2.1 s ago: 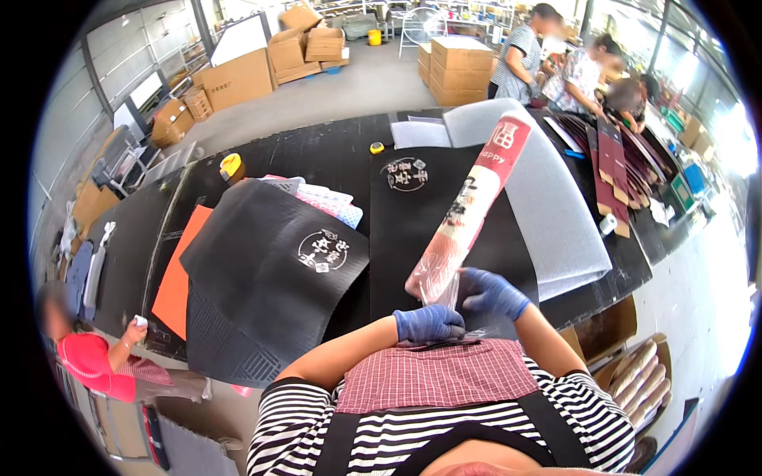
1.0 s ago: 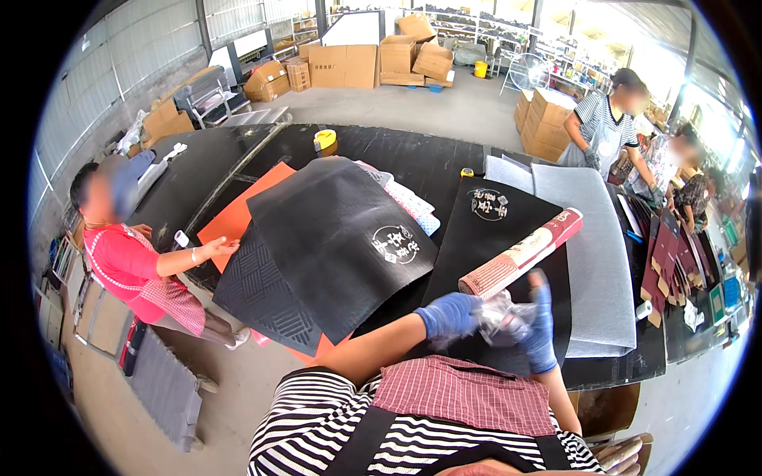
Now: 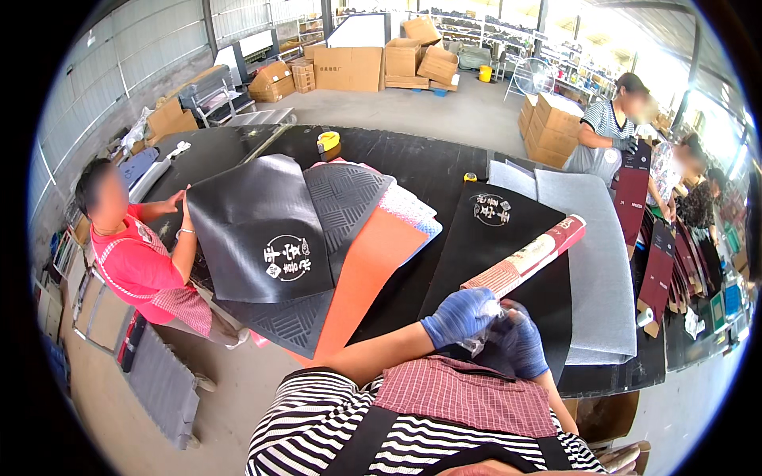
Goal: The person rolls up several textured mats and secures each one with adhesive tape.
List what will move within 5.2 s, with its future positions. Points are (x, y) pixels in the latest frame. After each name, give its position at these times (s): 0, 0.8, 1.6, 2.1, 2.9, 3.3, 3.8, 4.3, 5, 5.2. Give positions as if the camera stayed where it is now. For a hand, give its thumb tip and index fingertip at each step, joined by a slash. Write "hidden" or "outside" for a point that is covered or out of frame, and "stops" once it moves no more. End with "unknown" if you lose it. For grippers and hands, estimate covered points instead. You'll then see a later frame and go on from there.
red and cream printed rolled mat: (526, 258) (526, 258) (526, 258) (526, 258) (532, 253) (519, 286) (505, 323) (524, 326) (478, 323) (460, 344)
clear plastic wrapper: (491, 326) (508, 321) (548, 396) (559, 420) (561, 439) (570, 421) hidden hidden hidden hidden
left hand: (494, 312)/(493, 311) (500, 365)/(524, 315) (497, 351)/(513, 322) (469, 307)/(473, 276) (493, 299)/(496, 258) (480, 315)/(486, 282) (451, 359)/(461, 318) (477, 351)/(496, 324) (449, 390)/(461, 371) (449, 385)/(457, 374)
right hand: (515, 310)/(502, 302) (521, 317)/(500, 311) (522, 329)/(491, 315) (569, 411)/(561, 413) (582, 421)/(579, 422) (591, 385)/(589, 383) (518, 327)/(508, 335) (568, 332)/(546, 319) (503, 337)/(496, 316) (472, 351)/(470, 326)

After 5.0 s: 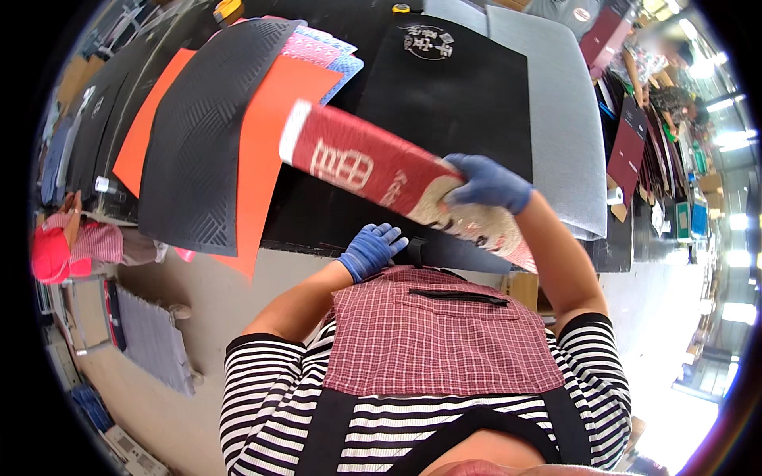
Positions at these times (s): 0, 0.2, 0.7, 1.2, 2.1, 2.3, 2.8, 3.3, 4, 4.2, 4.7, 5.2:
red and cream printed rolled mat: (411, 184) (394, 208) (415, 215) (418, 218) (460, 177) (542, 210) (546, 205) (541, 223) (546, 208) (544, 203) hidden hidden
red ribbed mat with black backing: (441, 131) (441, 131) (438, 146) (437, 150) (428, 193) (418, 186) (425, 181) (427, 213) (419, 203) (425, 203) (424, 189) (425, 179)
left hand: (392, 264)/(403, 239) (391, 258)/(398, 243) (396, 255)/(394, 248) (399, 252)/(404, 244) (401, 169)/(407, 166) (405, 156)/(413, 136) (385, 190)/(397, 147) (398, 229)/(408, 176) (368, 214)/(381, 169) (372, 210)/(381, 176) (371, 176)/(373, 159) (381, 171)/(381, 147)
right hand: (445, 204)/(435, 173) (411, 216)/(406, 184) (446, 245)/(440, 204) (448, 242)/(436, 205) (472, 226)/(474, 187) (469, 215)/(469, 168) (473, 207)/(473, 165) (470, 237)/(468, 195) (467, 229)/(460, 180) (482, 233)/(479, 183) (489, 197)/(478, 179) (489, 187)/(482, 172)

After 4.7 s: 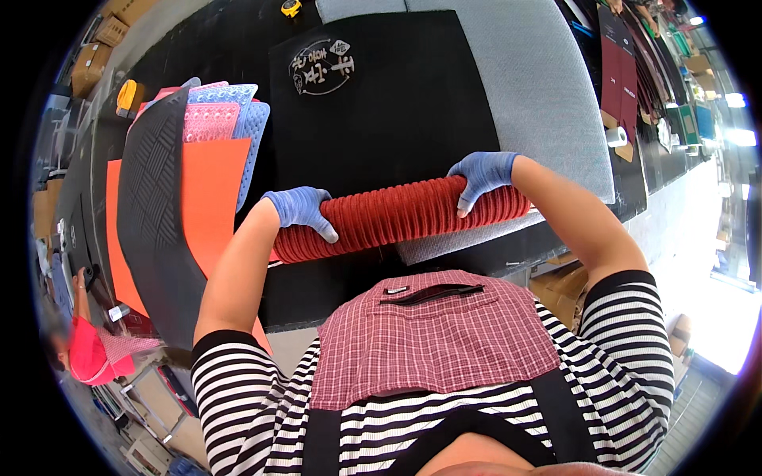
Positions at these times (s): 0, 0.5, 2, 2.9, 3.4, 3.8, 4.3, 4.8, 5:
red and cream printed rolled mat: hidden hidden (549, 181) (524, 107) (546, 163) (549, 160) (544, 149) (546, 150) (330, 316)
red ribbed mat with black backing: (395, 214) (390, 203) (421, 230) (385, 145) (430, 237) (461, 202) (457, 191) (456, 202) (452, 215)
white roll of clear tape: (616, 137) (616, 137) (616, 137) (616, 137) (616, 137) (616, 137) (609, 138) (621, 123) (561, 135)
left hand: (329, 242)/(329, 206) (337, 233)/(330, 195) (388, 264)/(375, 216) (360, 183)/(344, 130) (401, 277)/(386, 226) (405, 252)/(377, 193) (399, 258)/(374, 197) (400, 264)/(376, 203) (410, 249)/(383, 191)
right hand: (468, 217)/(452, 185) (464, 213)/(454, 178) (464, 232)/(426, 189) (438, 168)/(416, 108) (471, 230)/(434, 196) (492, 134)/(480, 97) (614, 136)/(613, 145) (624, 118)/(614, 104) (535, 134)/(533, 105)

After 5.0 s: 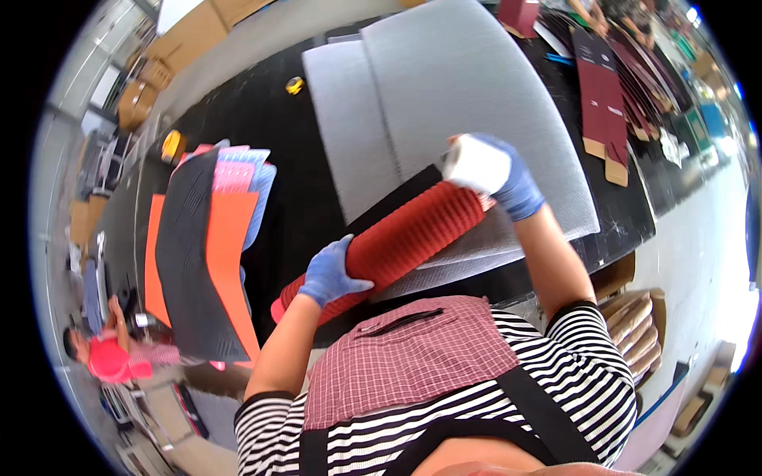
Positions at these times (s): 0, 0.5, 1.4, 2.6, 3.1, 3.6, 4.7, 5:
red and cream printed rolled mat: (281, 309) (463, 205) (463, 205) (439, 152) (405, 118) (388, 107) (367, 125) (369, 120)
red ribbed mat with black backing: (391, 248) (345, 285) (345, 285) (342, 215) (324, 177) (302, 176) (312, 205) (318, 187)
white roll of clear tape: (477, 164) (355, 226) (367, 260) (357, 239) (328, 200) (313, 168) (329, 240) (320, 222)
left hand: (372, 281)/(352, 232) (352, 241)/(335, 214) (351, 216)/(349, 215) (341, 250)/(329, 208) (325, 207)/(310, 173) (298, 211)/(283, 181) (313, 265)/(292, 235) (318, 238)/(301, 199)
right hand: (456, 169)/(451, 143) (358, 221)/(352, 209) (364, 214)/(354, 215) (351, 242)/(340, 219) (327, 192)/(320, 186) (319, 151)/(311, 156) (322, 244)/(312, 232) (317, 223)/(307, 211)

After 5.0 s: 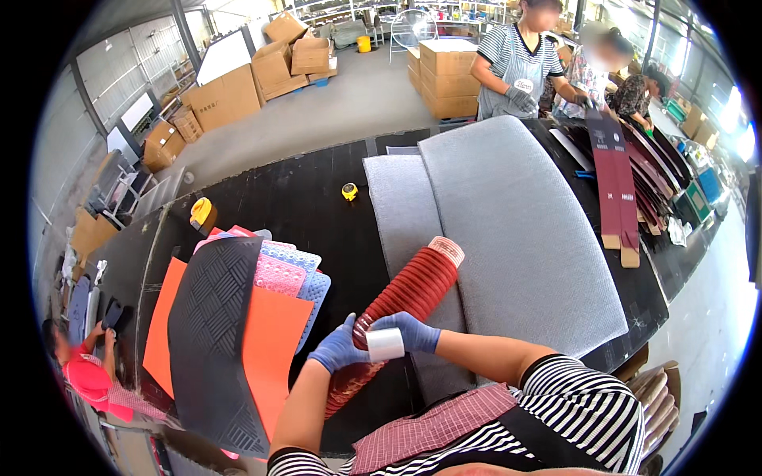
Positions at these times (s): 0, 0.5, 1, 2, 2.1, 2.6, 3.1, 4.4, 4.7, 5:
red and cream printed rolled mat: (446, 250) (461, 253) (539, 305) (486, 246) (490, 244) (483, 236) (471, 231) (414, 201) (413, 205) (541, 162)
red ribbed mat with black backing: (387, 312) (430, 325) (481, 350) (417, 289) (416, 287) (418, 313) (418, 296) (408, 307) (403, 313) (500, 293)
white roll of clear tape: (385, 345) (390, 374) (429, 372) (398, 335) (406, 320) (417, 348) (402, 321) (447, 335) (444, 347) (537, 350)
left hand: (375, 359)/(353, 315) (411, 370)/(415, 346) (425, 398)/(422, 366) (377, 331)/(366, 294) (381, 322)/(378, 287) (403, 330)/(401, 310) (408, 354)/(381, 313) (397, 321)/(397, 306) (396, 336)/(391, 315) (503, 328)/(489, 290)
right hand: (378, 345)/(367, 332) (384, 369)/(375, 360) (422, 374)/(415, 358) (390, 330)/(384, 317) (397, 315)/(391, 308) (408, 347)/(401, 335) (398, 323)/(391, 308) (426, 344)/(417, 334) (427, 342)/(419, 334) (513, 343)/(507, 328)

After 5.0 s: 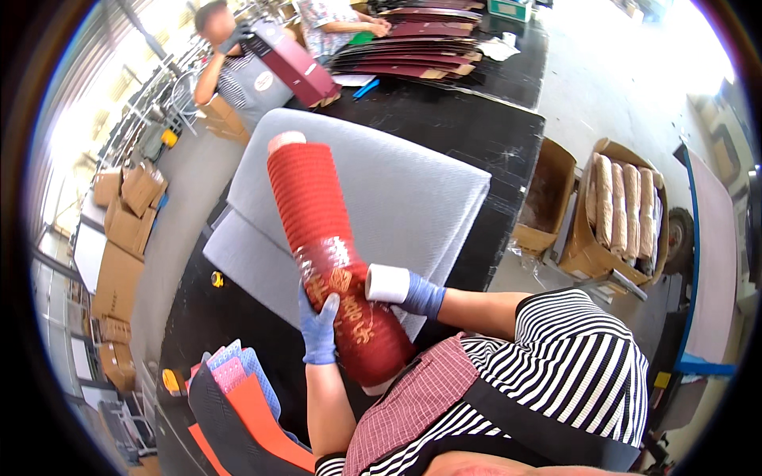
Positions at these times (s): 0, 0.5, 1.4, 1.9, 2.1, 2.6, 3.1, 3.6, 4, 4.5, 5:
red and cream printed rolled mat: (286, 140) (390, 78) (428, 94) (428, 94) (428, 94) (428, 94) (428, 94) hidden hidden hidden hidden
red ribbed mat with black backing: (331, 264) (481, 152) (473, 152) (473, 152) (473, 152) (473, 152) (473, 152) (473, 152) (473, 152) (473, 152) hidden
white roll of clear tape: (387, 283) (523, 140) (497, 218) (484, 223) (480, 228) (480, 228) (480, 228) (480, 228) hidden hidden hidden
dark gray mat with orange backing: (254, 422) (254, 422) (254, 422) (254, 422) (254, 422) outside outside outside outside stops
pink and blue bath mats: (232, 369) (232, 369) (232, 369) (232, 369) (232, 369) (232, 369) (232, 369) (232, 369) (237, 410) (235, 410) (191, 380)
left hand: (335, 296)/(311, 275) (486, 182)/(465, 168) (403, 351)/(377, 345) (358, 408)/(337, 408) (342, 426)/(322, 426) (323, 436)/(297, 435) outside outside outside stops
right hand: (368, 292)/(357, 284) (496, 160)/(495, 161) (497, 201)/(499, 204) (483, 195)/(491, 196) (476, 196)/(480, 183) (392, 302)/(391, 297) (390, 308)/(391, 304) (321, 354)/(321, 349) (258, 389)/(267, 389) (230, 394)/(226, 386) (151, 364)/(135, 333)

